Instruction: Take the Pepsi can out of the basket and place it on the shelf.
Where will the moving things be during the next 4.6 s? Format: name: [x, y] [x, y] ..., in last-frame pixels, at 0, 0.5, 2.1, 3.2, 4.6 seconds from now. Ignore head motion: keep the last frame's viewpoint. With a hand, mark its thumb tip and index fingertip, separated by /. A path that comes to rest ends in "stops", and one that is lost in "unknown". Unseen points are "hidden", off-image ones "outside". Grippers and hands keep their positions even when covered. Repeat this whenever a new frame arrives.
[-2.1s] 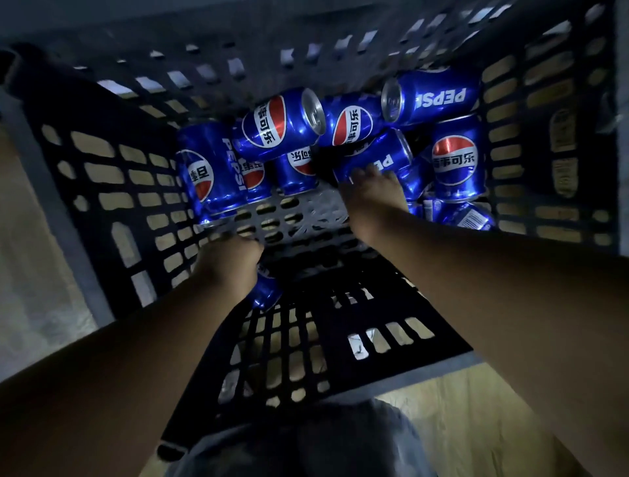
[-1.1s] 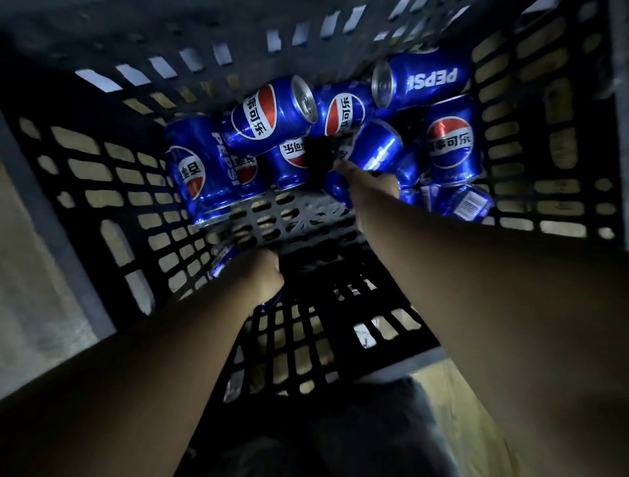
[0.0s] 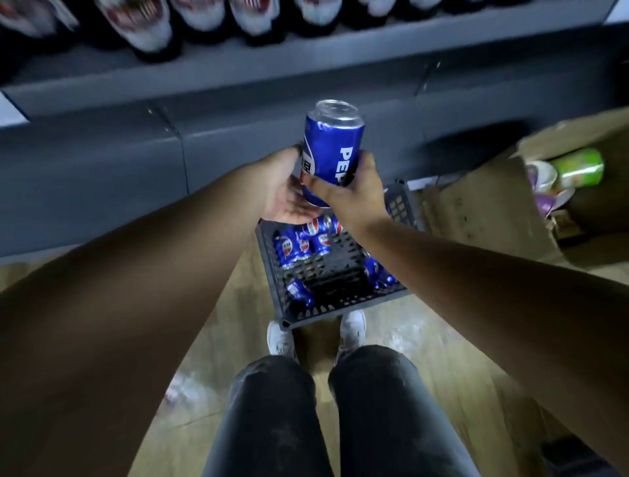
blue Pepsi can: [331, 152] outside hidden hidden hidden
left hand: [313, 146]/[322, 194] outside/[314, 51] unknown
right hand: [307, 180]/[337, 162] outside unknown

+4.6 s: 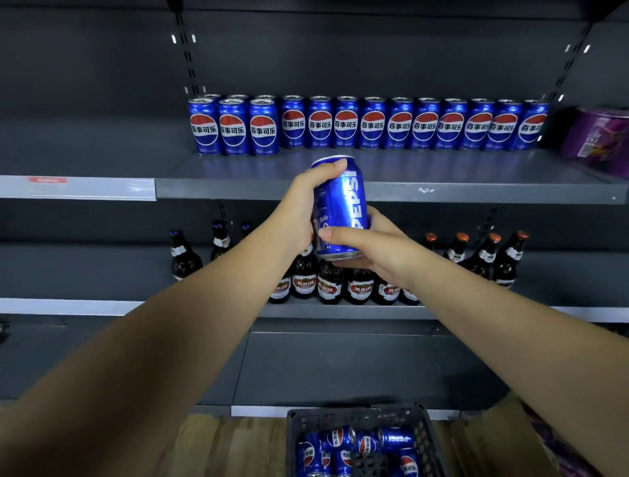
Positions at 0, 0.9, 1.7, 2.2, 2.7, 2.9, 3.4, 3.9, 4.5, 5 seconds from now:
blue Pepsi can: [339, 208] [346, 203] [370, 209] [314, 168] [297, 138] [299, 136] [294, 128] stops
left hand: [350, 168]/[352, 181] [361, 157]/[329, 165] [376, 187]/[375, 166] [322, 135]/[324, 136] [262, 146]/[263, 145] [268, 145]/[270, 143] stops
right hand: [317, 238]/[329, 213] [322, 237]/[330, 213] [353, 251]/[343, 220] [305, 196]/[304, 181] [278, 159]/[298, 143] [281, 156]/[304, 140] [281, 148]/[299, 136] [283, 149]/[319, 130] [288, 150]/[308, 138] [287, 151]/[309, 139]

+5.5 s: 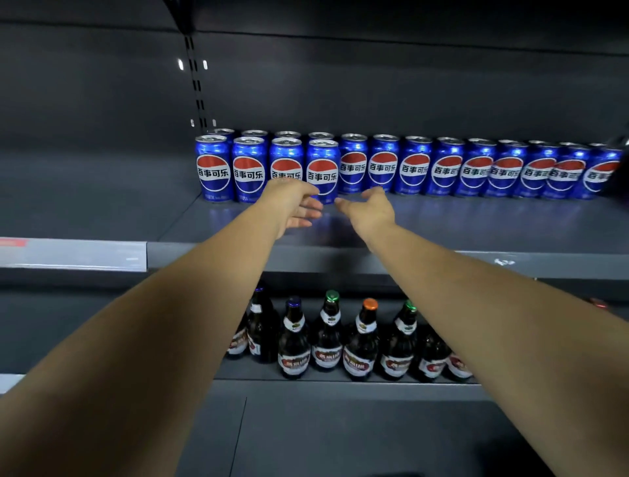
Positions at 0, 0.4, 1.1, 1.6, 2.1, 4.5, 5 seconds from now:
left hand: [316, 190]/[316, 194] [352, 225]/[355, 229] [389, 340]/[399, 344] [347, 433]/[348, 450] outside unknown
right hand: [338, 196]/[361, 194] [396, 224]/[416, 221] [442, 334]/[453, 314] [416, 472]/[419, 450] outside outside unknown

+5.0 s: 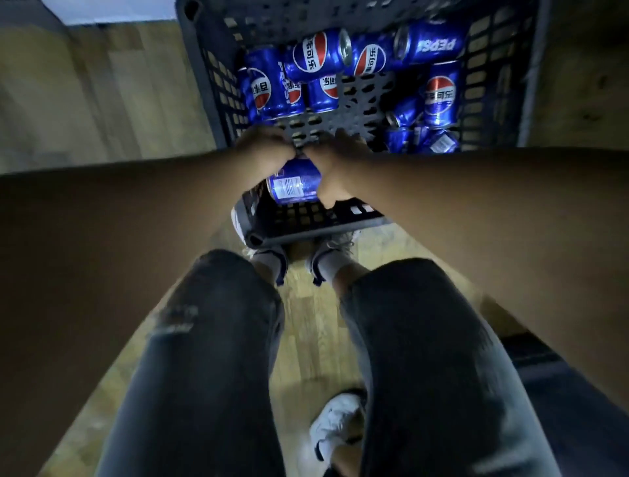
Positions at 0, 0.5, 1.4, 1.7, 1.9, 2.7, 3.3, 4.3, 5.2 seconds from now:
blue Pepsi can: [294, 179] [336, 162] hidden hidden hidden hidden hidden hidden hidden
left hand: [291, 152]/[299, 155] [313, 257]/[280, 143] unknown

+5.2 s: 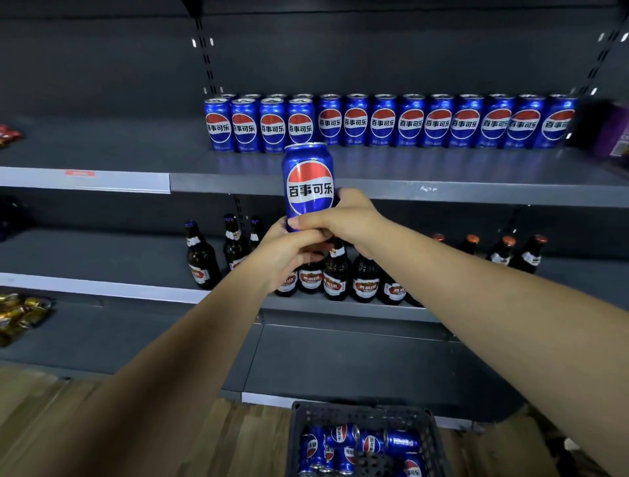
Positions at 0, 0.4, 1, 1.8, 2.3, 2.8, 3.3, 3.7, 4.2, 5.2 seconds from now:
blue Pepsi can: [309, 186] [324, 175] [307, 129] [335, 133] [333, 127] [329, 126] [329, 124] [329, 124] [329, 124] hidden
left hand: [328, 237]/[324, 221] [329, 219]/[332, 219] [284, 153]/[287, 156] [306, 148]/[313, 152] [308, 146]/[314, 150] [307, 149]/[314, 151] [313, 149]/[318, 153] [323, 176]/[323, 178] [339, 272]/[336, 272] [317, 446]/[316, 455]
right hand: [289, 226]/[301, 212] [303, 207]/[320, 190] [287, 152]/[307, 140] [319, 153]/[352, 142] [328, 146]/[348, 143] [328, 149]/[342, 149] [336, 141]/[341, 145] [336, 173]/[337, 178] [360, 272]/[366, 279] [364, 434]/[368, 442]

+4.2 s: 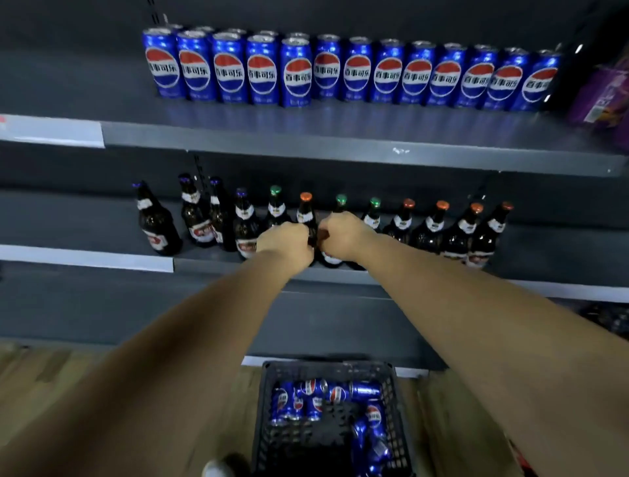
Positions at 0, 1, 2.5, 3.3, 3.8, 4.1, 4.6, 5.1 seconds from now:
blue Pepsi can: [377, 455] [377, 455] [377, 455] [377, 455] [352, 450] [333, 439] [324, 426] [311, 400]
left hand: [302, 242]/[299, 242] [281, 409]/[280, 416] [289, 466]/[292, 466] [281, 455]/[282, 457] [280, 456]/[282, 458] [281, 449]/[282, 454] [280, 410]/[277, 417] [278, 393]/[275, 400]
right hand: [324, 242]/[329, 249] [327, 396]/[330, 403] [351, 462]/[350, 455] [360, 472]/[355, 460] [355, 467]/[346, 445] [331, 462]/[325, 433] [321, 442]/[328, 403] [306, 411]/[317, 377]

